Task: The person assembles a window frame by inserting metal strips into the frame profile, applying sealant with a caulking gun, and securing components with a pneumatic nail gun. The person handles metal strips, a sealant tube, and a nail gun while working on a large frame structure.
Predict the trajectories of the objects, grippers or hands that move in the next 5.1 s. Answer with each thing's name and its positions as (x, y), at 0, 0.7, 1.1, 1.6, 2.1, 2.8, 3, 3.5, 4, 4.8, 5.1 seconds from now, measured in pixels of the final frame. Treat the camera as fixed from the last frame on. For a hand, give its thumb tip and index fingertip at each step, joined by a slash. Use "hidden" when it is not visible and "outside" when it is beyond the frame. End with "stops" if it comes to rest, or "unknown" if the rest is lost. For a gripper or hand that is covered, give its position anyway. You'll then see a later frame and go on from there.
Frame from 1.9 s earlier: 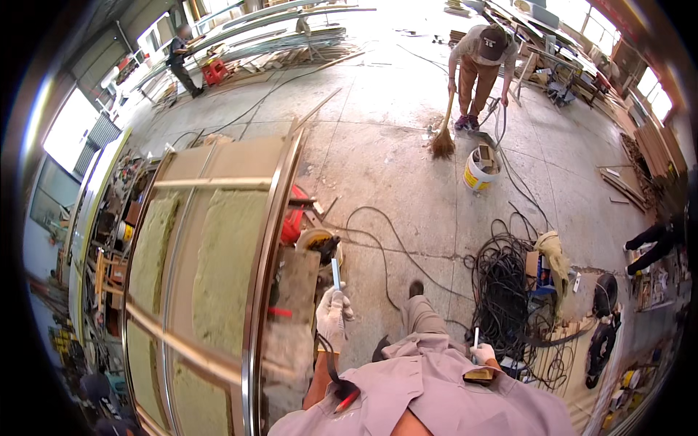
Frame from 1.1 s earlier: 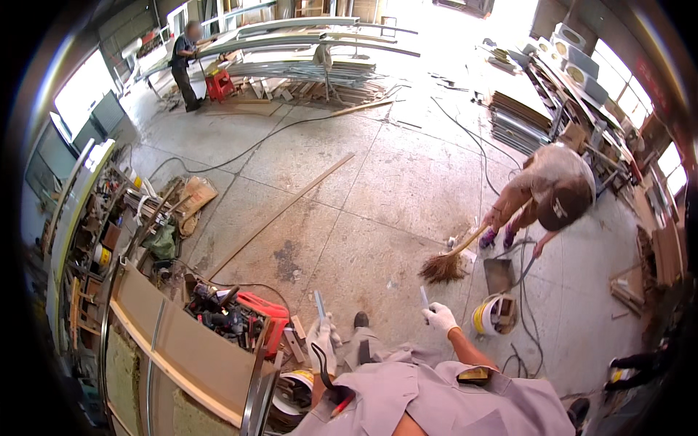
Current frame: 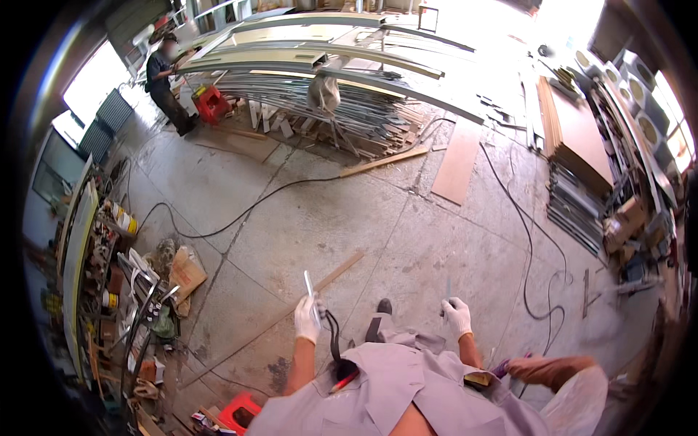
short silver metal strip: (312, 298) (324, 137) (311, 95) (289, 79) (286, 65) (289, 59) stops
short silver metal strip: (448, 298) (414, 145) (369, 97) (305, 56) (298, 51) (326, 79) (320, 79) (319, 83) (316, 83) (312, 76) (313, 76)
left hand: (311, 296)/(315, 296) (327, 143)/(325, 141) (312, 98)/(312, 97) (290, 79)/(289, 82) (287, 64)/(285, 68) (288, 59)/(285, 62) (312, 79)/(310, 83) (316, 82)/(315, 85) (309, 90)/(310, 92) (306, 76)/(310, 77) (316, 75)/(317, 78)
right hand: (444, 302)/(444, 306) (413, 144)/(415, 151) (365, 93)/(365, 97) (306, 58)/(310, 57) (295, 52)/(301, 56) (324, 72)/(325, 78) (319, 72)/(323, 78) (322, 70)/(323, 75) stops

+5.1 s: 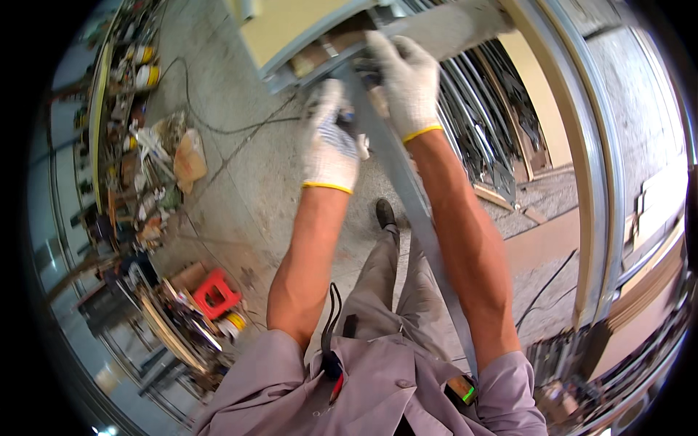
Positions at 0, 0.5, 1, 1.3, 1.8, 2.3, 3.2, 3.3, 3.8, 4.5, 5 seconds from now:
short silver metal strip: (248, 9) (248, 9) (248, 9) (198, 24) (326, 127) (357, 71) (356, 58) (357, 55) (348, 58) (345, 60) (342, 60)
short silver metal strip: (336, 62) (367, 50) outside outside outside stops
left hand: (335, 83)/(339, 88) (363, 123)/(366, 115) outside/(253, 5) (202, 41)/(216, 46) (310, 153)/(299, 134) (331, 99)/(315, 82) (303, 90)/(313, 91) (301, 88)/(311, 87) (289, 91)/(304, 88) (284, 95)/(298, 97) (286, 95)/(297, 99)
right hand: (374, 39)/(370, 49) (393, 36)/(388, 41) outside outside (341, 44)/(374, 56) (377, 55)/(374, 73) (373, 45)/(377, 62) (373, 42)/(380, 65) (364, 43)/(367, 61) (364, 45)/(365, 68) (360, 45)/(362, 69)

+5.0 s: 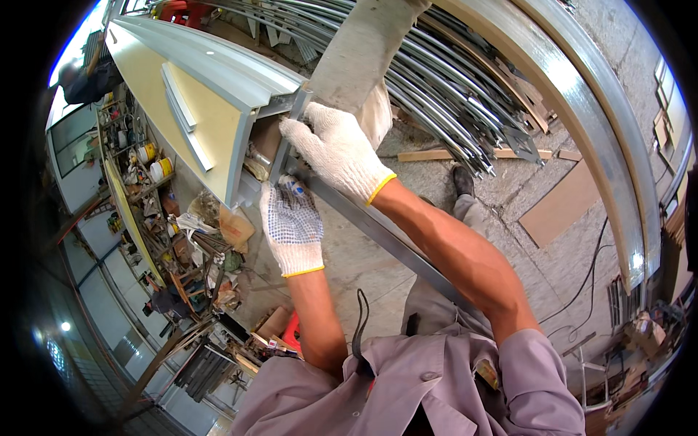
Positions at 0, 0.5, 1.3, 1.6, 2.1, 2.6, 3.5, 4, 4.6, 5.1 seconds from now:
short silver metal strip: (287, 137) (283, 138) (294, 151) (295, 150) (298, 152) (296, 150) (288, 141) (281, 139) (283, 142) (277, 151)
left hand: (264, 184)/(275, 182) (259, 177)/(275, 169) (275, 201)/(290, 191) (281, 201)/(292, 194) (285, 200)/(296, 192) (280, 201)/(290, 199) (267, 193)/(275, 190) (260, 184)/(276, 176) (256, 193)/(271, 174) (254, 200)/(271, 176)

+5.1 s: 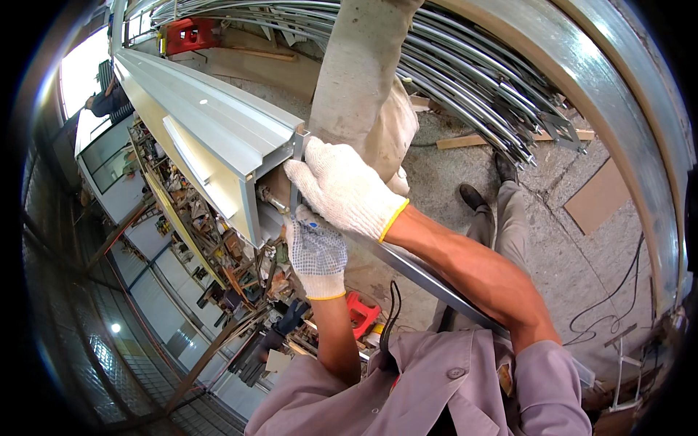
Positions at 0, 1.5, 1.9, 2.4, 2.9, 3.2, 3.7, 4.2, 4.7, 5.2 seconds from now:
short silver metal strip: (297, 180) (289, 221) (296, 230) (175, 220) (223, 159) (224, 152) (185, 148) (207, 153) hidden hidden
short silver metal strip: (201, 182) (201, 182) (201, 182) (201, 182) (195, 164) (193, 181) (201, 226) (290, 255) (326, 239) (301, 179)
left hand: (285, 221)/(299, 198) (276, 208)/(292, 193) (304, 224)/(316, 192) (209, 178)/(217, 176) (221, 171)/(233, 175) (211, 185)/(227, 182) (222, 225)/(228, 229) (311, 265)/(313, 253) (324, 237)/(343, 228) (298, 208)/(303, 192)
right hand: (294, 163)/(313, 163) (289, 103)/(298, 118) (313, 121)/(328, 139) (142, 136)/(175, 127) (196, 133)/(229, 103) (199, 134)/(229, 104) (165, 144)/(182, 128) (173, 120)/(196, 109) (330, 202)/(344, 190) (294, 150)/(312, 147)

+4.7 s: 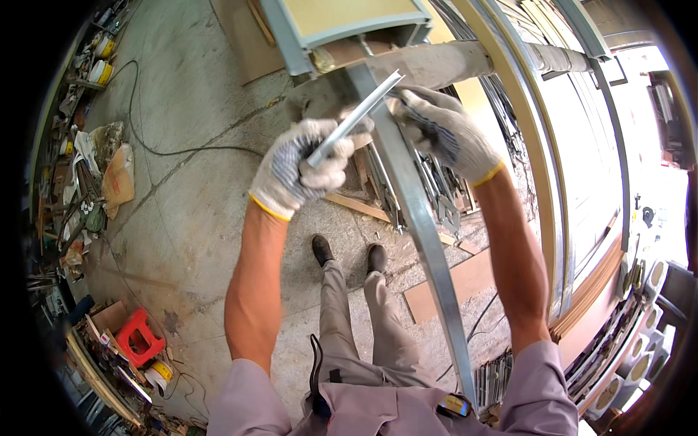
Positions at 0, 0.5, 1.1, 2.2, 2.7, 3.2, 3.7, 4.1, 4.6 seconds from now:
short silver metal strip: (354, 118) (361, 66) (362, 61) (345, 59) (347, 64) (383, 52) (387, 45) stops
left hand: (327, 124)/(362, 128) (312, 85)/(325, 82) (310, 69)/(328, 78) (293, 70)/(306, 81) (328, 72)/(334, 87) (361, 67)/(360, 72) (355, 62)/(356, 66) (348, 63)/(360, 66) (351, 62)/(351, 64)
right hand: (414, 91)/(401, 100) (397, 50)/(386, 64) (394, 49)/(378, 62) (387, 47)/(371, 59) (389, 44)/(374, 61) (416, 41)/(401, 49) (417, 37)/(400, 45) (416, 33)/(399, 42) (410, 36)/(391, 46)

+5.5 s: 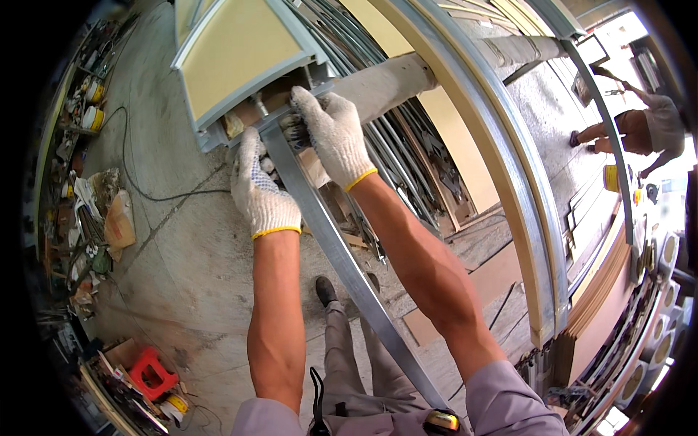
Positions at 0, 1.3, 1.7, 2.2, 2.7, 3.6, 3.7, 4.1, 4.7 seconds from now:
short silver metal strip: (281, 113) (282, 113) (289, 99) (294, 110) (284, 120) (320, 133) (348, 131) outside outside
short silver metal strip: (195, 11) (195, 11) (195, 11) (195, 11) (195, 11) outside outside (253, 23) (234, 3)
left hand: (247, 132)/(254, 142) (260, 130)/(260, 130) (255, 122)/(268, 116) (269, 124)/(269, 127) (249, 150)/(252, 146) outside/(199, 9) (194, 1)/(201, 10) (241, 38)/(251, 26) (221, 12)/(226, 13)
right hand: (299, 92)/(298, 115) (313, 84)/(306, 99) (322, 71)/(307, 83) (317, 83)/(311, 97) (308, 98)/(306, 115) (345, 110)/(336, 125) (370, 102)/(360, 119) outside outside

